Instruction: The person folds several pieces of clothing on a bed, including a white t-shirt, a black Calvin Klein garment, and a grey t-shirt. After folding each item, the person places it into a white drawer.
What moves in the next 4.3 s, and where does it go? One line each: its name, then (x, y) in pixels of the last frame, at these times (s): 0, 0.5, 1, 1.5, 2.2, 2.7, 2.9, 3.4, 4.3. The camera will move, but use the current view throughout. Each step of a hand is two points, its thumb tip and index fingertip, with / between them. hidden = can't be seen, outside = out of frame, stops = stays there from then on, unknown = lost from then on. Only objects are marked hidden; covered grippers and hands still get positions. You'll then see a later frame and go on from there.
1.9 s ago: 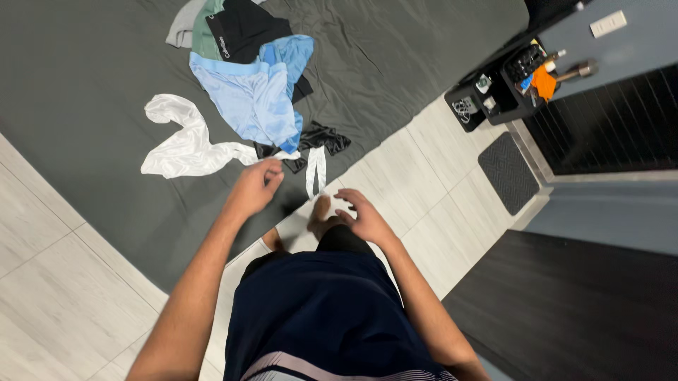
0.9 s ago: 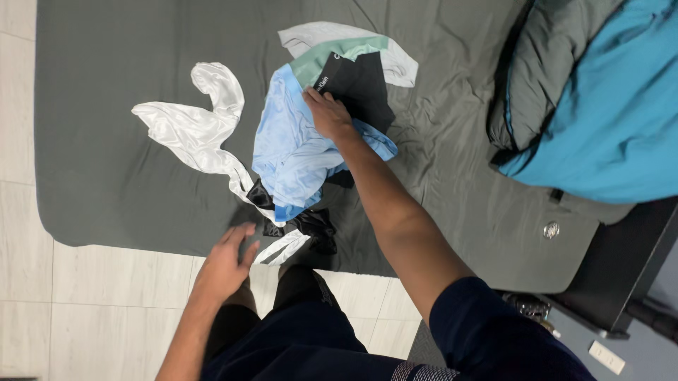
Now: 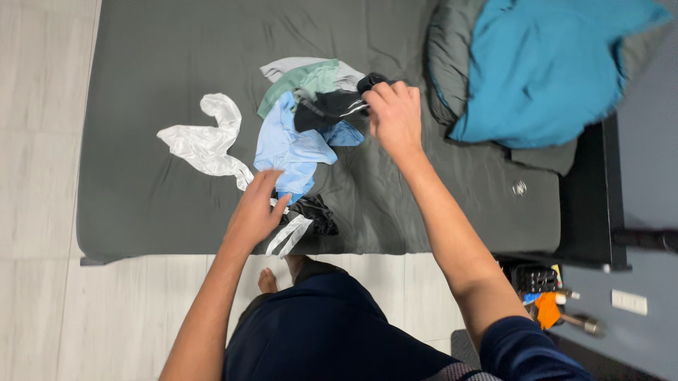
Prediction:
black Calvin Klein boxer briefs: (341, 104) (356, 259) (439, 247) (479, 241) (492, 199) (499, 171) (506, 145) (419, 167) (404, 183)
left hand: (289, 196)/(282, 170) (344, 239)/(323, 229) (404, 243)/(389, 233) (454, 237)/(456, 222) (451, 206)/(444, 201) (460, 173)/(455, 172) (451, 134)/(453, 135) (382, 150)/(388, 141) (402, 220)/(396, 225)
right hand: (372, 107)/(364, 96) (394, 246)/(403, 238) (496, 258)/(492, 251) (537, 229)/(537, 224) (541, 199)/(544, 197) (549, 164)/(551, 160) (573, 157)/(575, 155) (425, 215)/(423, 209) (434, 218)/(442, 221)

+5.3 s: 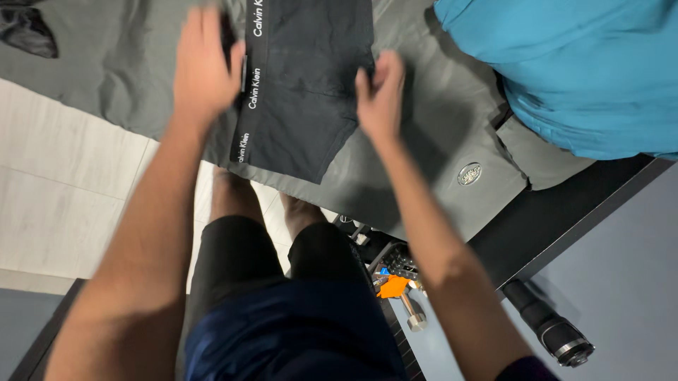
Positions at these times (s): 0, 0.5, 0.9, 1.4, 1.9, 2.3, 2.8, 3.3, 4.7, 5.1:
black Calvin Klein boxer briefs: (305, 90) (304, 90) (304, 90) (303, 90) (304, 93) (306, 92) (306, 94) (304, 94) (304, 69) (316, 73)

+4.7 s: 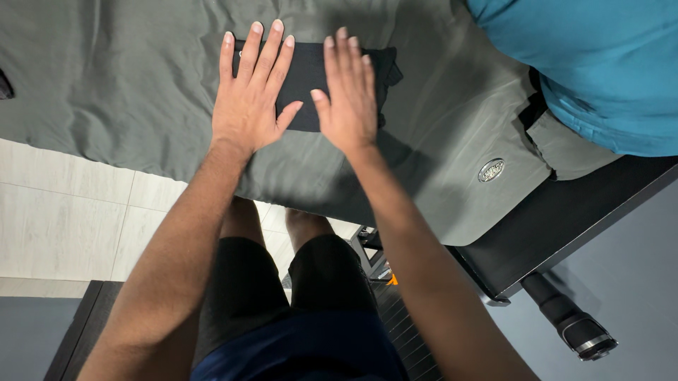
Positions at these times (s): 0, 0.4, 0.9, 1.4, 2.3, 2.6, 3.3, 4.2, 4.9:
black Calvin Klein boxer briefs: (305, 85) (320, 89) (315, 81) (276, 74) (276, 79) (262, 88) outside outside outside
left hand: (300, 104)/(285, 37) (304, 119)/(295, 46) (332, 123)/(336, 81) (252, 76)/(236, 61) (275, 93)/(256, 33) (243, 133)/(195, 65) outside/(89, 286) outside outside
right hand: (316, 88)/(336, 40) (369, 87)/(414, 62) (356, 91)/(363, 85) (242, 129)/(257, 65) (279, 82)/(299, 29) (286, 100)/(331, 69) outside outside outside

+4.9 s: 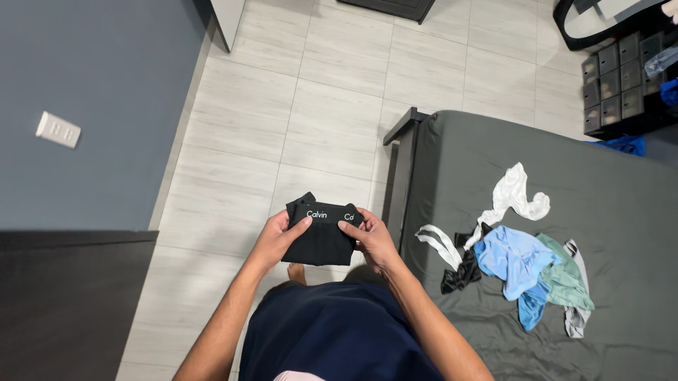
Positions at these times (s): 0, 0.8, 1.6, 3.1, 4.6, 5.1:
black Calvin Klein boxer briefs: (320, 235) (341, 37) outside outside outside outside
left hand: (309, 219)/(314, 216) (328, 32)/(330, 34) outside outside outside outside
right hand: (342, 224)/(343, 215) (355, 35)/(355, 37) outside outside outside outside

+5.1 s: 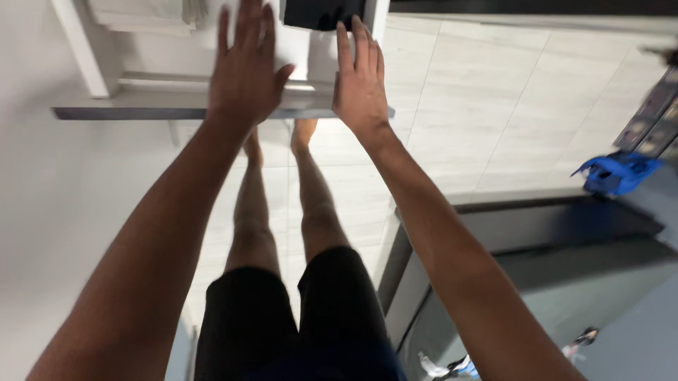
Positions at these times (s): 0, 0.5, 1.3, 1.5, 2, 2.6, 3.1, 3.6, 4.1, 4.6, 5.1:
light grey boxer briefs: hidden hidden hidden hidden (518, 349) (518, 349) (518, 349) (518, 349) (518, 349) outside outside
left hand: (297, 69)/(270, 9) (363, 313)/(367, 272) outside outside outside outside outside outside (492, 371)/(499, 359) outside outside
right hand: (346, 80)/(345, 27) (389, 306)/(414, 272) outside outside outside outside outside outside (506, 379)/(514, 377) outside outside

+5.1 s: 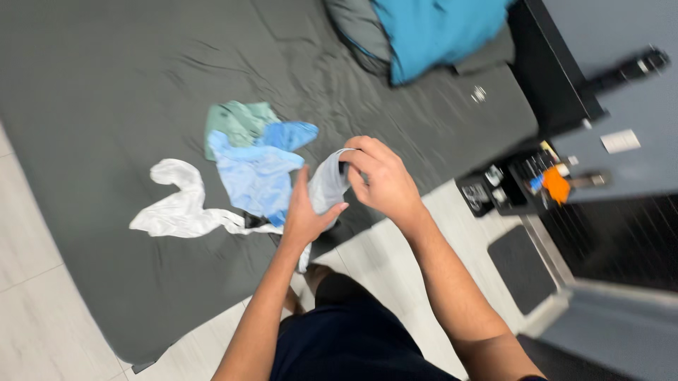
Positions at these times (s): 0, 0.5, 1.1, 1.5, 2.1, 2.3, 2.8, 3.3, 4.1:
light grey boxer briefs: (328, 185) (397, 246) (452, 237) (458, 227) (458, 157) (445, 139) (372, 160) (376, 160) (379, 162)
left hand: (344, 204)/(303, 163) (365, 246)/(360, 239) (416, 262)/(409, 251) (425, 246)/(418, 235) (427, 184)/(420, 182) (424, 176)/(419, 177) (381, 204)/(373, 210) (377, 201)/(372, 206) (376, 196)/(361, 200)
right hand: (353, 164)/(343, 157) (451, 247)/(441, 246) (527, 229)/(528, 221) (530, 199)/(532, 194) (517, 119)/(516, 116) (467, 82)/(468, 76) (395, 167)/(398, 162) (406, 197)/(409, 199) (421, 193)/(425, 193)

